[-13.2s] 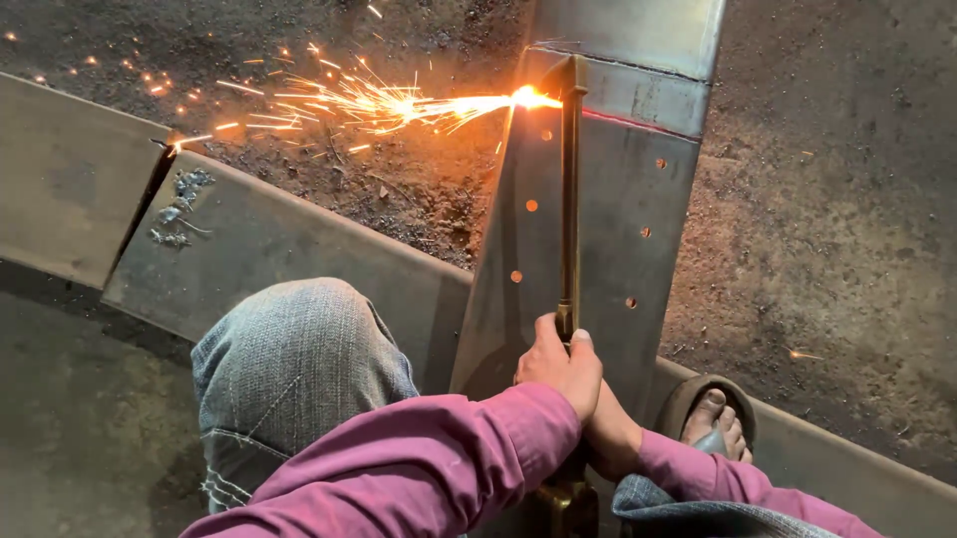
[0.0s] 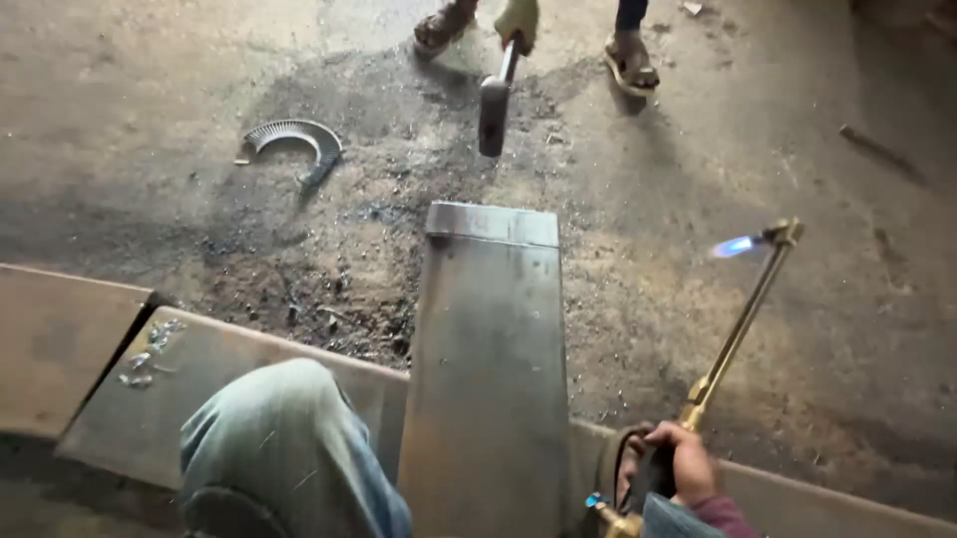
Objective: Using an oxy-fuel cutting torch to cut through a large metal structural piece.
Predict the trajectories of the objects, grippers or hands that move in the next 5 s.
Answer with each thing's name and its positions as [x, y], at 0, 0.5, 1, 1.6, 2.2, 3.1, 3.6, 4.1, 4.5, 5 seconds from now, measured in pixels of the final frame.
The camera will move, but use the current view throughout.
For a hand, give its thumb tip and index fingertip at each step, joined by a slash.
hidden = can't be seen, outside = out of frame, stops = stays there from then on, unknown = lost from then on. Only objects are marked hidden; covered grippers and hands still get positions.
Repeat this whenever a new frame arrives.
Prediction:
brass oxy-fuel cutting torch: [712, 381] [724, 353] [728, 354] [721, 333] [723, 363] [675, 347] [638, 332] [633, 349] [603, 368] [589, 369]
right hand: [655, 408]/[644, 406] [665, 394]/[655, 392] [668, 401]/[662, 396] [658, 393]/[648, 388] [685, 432]/[675, 421] [656, 470]/[633, 451] unknown

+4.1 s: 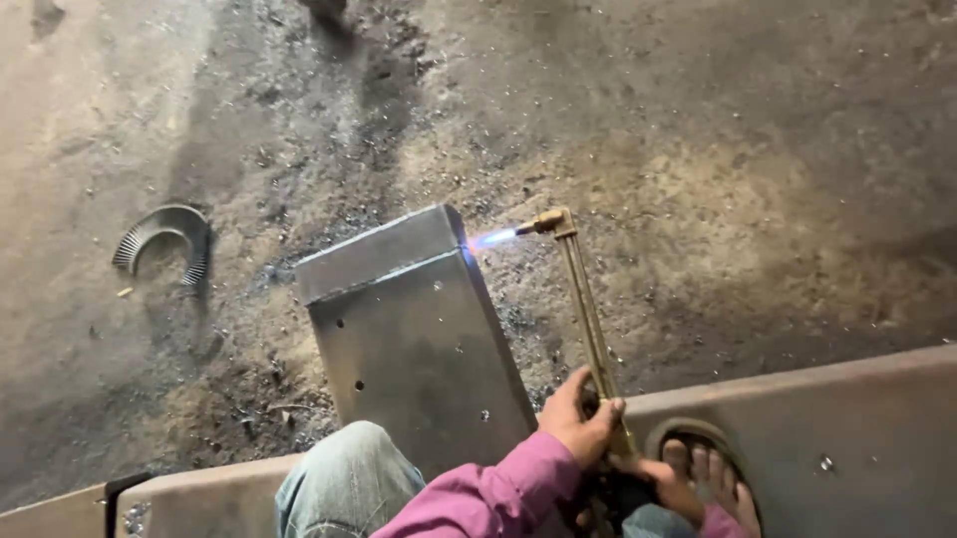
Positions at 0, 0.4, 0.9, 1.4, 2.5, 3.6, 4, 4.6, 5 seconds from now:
brass oxy-fuel cutting torch: [601, 374] [595, 379] [583, 380] stops
left hand: [618, 402]/[604, 377] [618, 404]/[597, 376] [609, 402]/[590, 384] [610, 403]/[591, 392] [605, 400]/[584, 392] stops

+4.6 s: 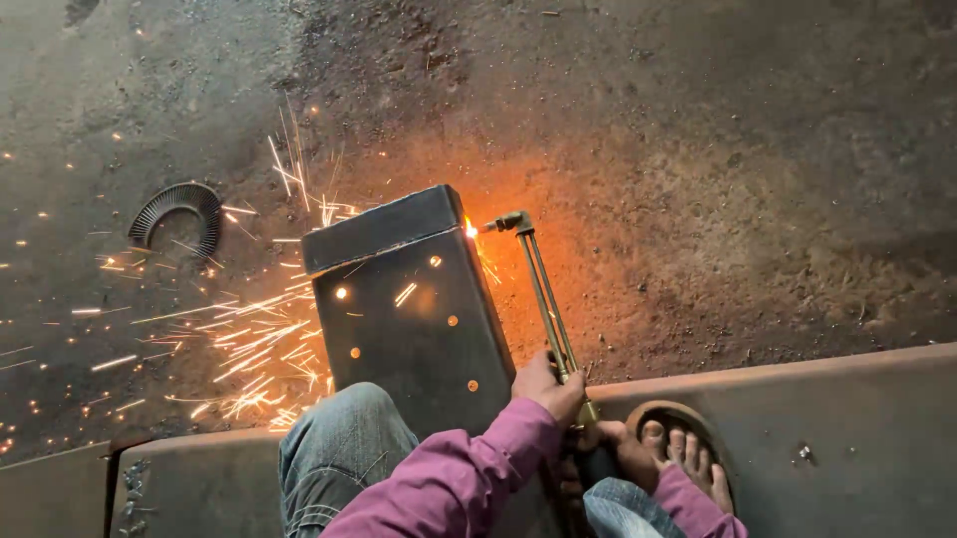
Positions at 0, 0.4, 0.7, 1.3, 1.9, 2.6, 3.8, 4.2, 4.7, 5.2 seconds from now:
right hand: [586, 440]/[571, 450] [581, 438]/[573, 450] [576, 440]/[554, 452] [583, 440]/[572, 448] [578, 440]/[567, 452] [589, 447]/[552, 470] [591, 445]/[557, 458] [596, 446]/[566, 457] [590, 444]/[570, 458] [590, 444]/[577, 457]

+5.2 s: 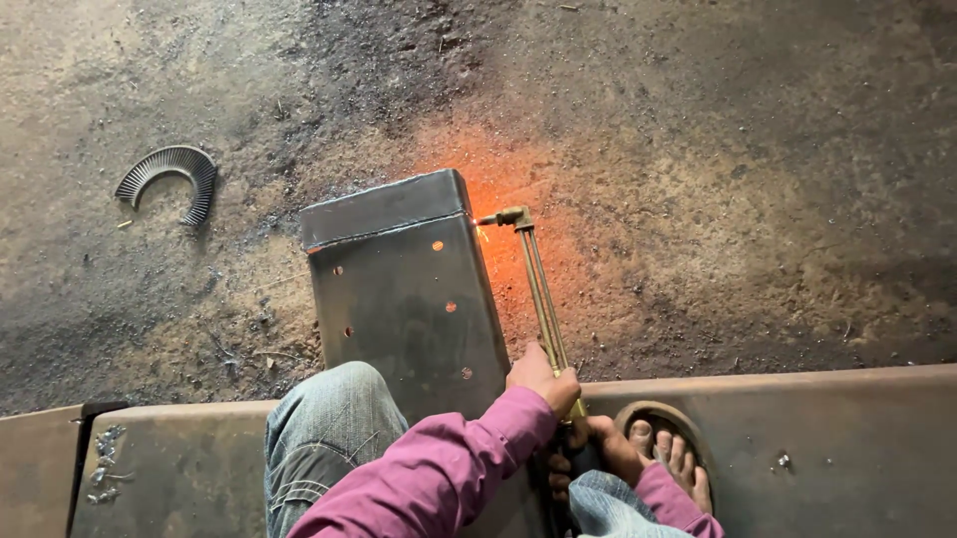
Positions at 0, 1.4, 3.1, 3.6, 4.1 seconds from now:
brass oxy-fuel cutting torch: [555, 353] [574, 327] hidden hidden [697, 324]
left hand: [566, 370]/[540, 358] [588, 373]/[574, 340] [489, 459]/[412, 394] [554, 467]/[540, 450] [539, 523]/[528, 503]

